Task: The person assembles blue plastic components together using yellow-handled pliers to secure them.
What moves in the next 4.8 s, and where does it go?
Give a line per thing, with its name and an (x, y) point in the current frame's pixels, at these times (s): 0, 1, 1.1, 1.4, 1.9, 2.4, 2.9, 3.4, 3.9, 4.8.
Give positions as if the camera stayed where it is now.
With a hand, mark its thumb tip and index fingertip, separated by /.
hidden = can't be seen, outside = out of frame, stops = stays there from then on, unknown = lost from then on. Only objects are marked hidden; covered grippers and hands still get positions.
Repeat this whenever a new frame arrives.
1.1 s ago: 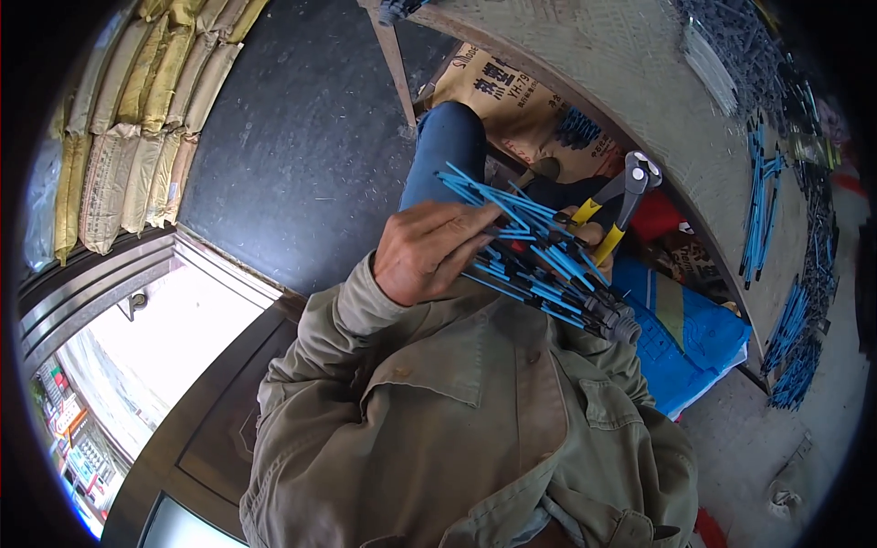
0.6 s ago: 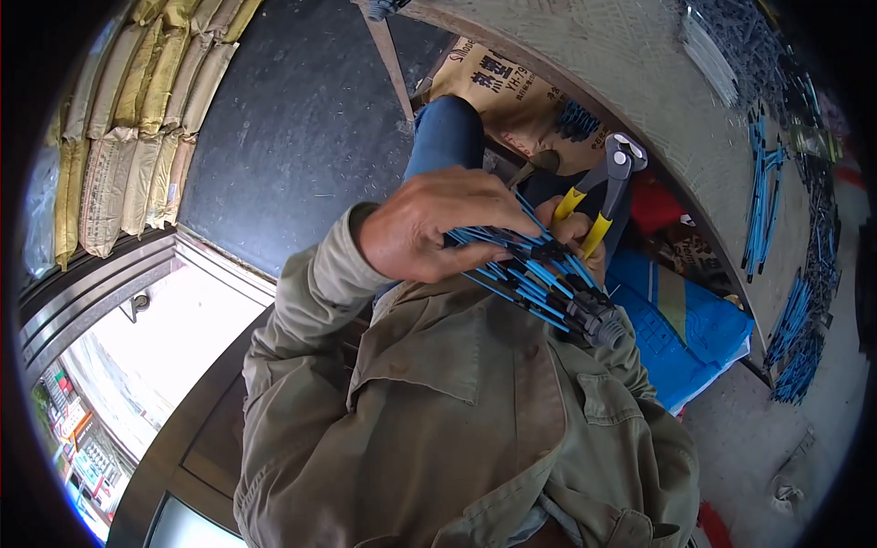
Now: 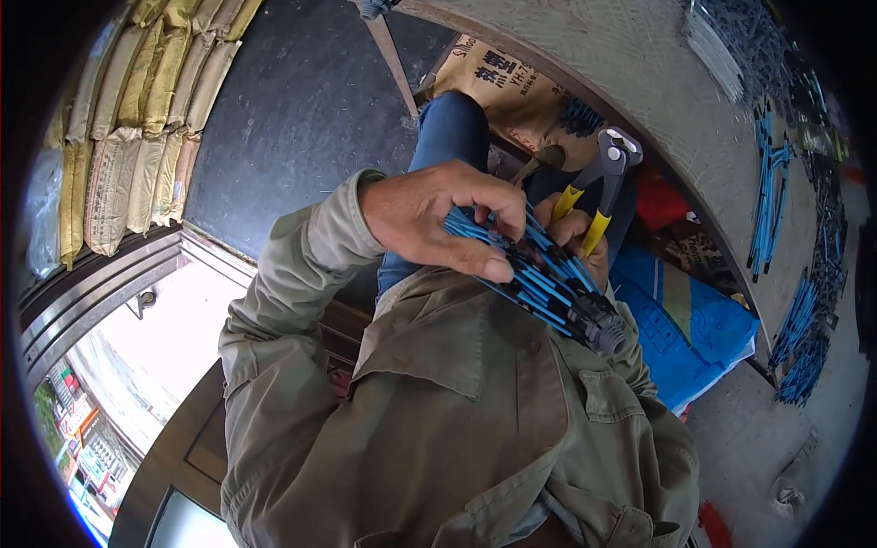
blue rib bundle with gray hub: (544, 278) (485, 228) (474, 234) (425, 257) (450, 284) (473, 237) (454, 223) (461, 258) (470, 261) (470, 255)
yellow-handled pliers: (598, 184) (564, 151) (559, 149) (510, 159) (623, 202) (623, 209) (599, 223) (567, 271) (573, 290) (557, 265)
left hand: (497, 270)/(511, 247) (525, 302)/(478, 172) (523, 298)/(472, 168) (507, 293)/(442, 151) (522, 281)/(518, 265) (527, 243)/(525, 232) (507, 232)/(504, 218) (525, 307)/(509, 232) (505, 326)/(532, 235) (517, 326)/(535, 236)
right hand: (573, 261)/(545, 245) (524, 208)/(516, 198) (514, 206)/(507, 195) (459, 239)/(455, 216) (562, 225)/(555, 195) (634, 191)/(654, 163) (601, 187)/(614, 178) (608, 299)/(611, 254) (600, 315)/(613, 244) (599, 289)/(605, 248)

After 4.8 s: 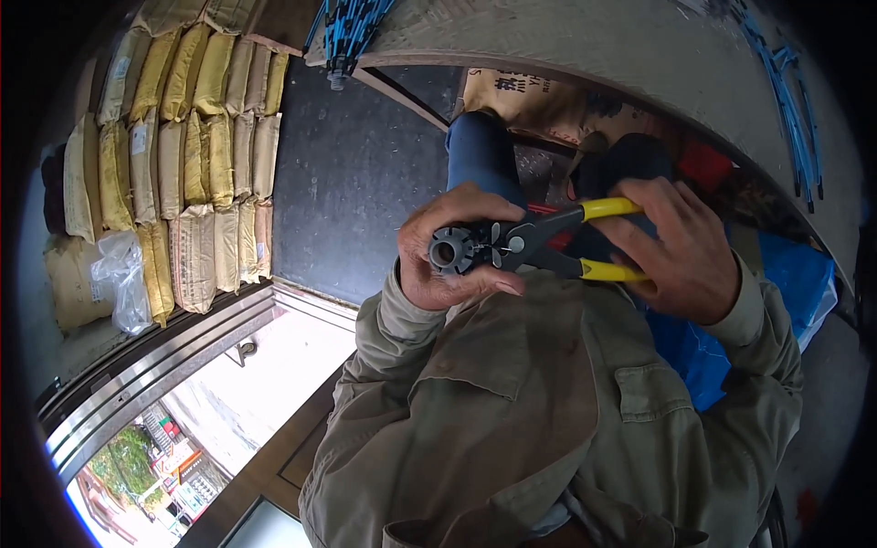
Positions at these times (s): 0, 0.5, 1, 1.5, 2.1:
blue rib bundle with gray hub: (459, 248) (455, 233) (454, 223) (440, 229) hidden
yellow-handled pliers: (562, 241) (552, 219) (577, 212) (557, 230) (555, 220)
left hand: (523, 305)/(513, 217) (528, 277)/(497, 199) (518, 282)/(502, 204) (500, 294)/(482, 213) unknown
right hand: (617, 256)/(602, 211) (591, 238)/(590, 199) (625, 249)/(638, 209) (588, 258)/(595, 228) (591, 248)/(605, 222)

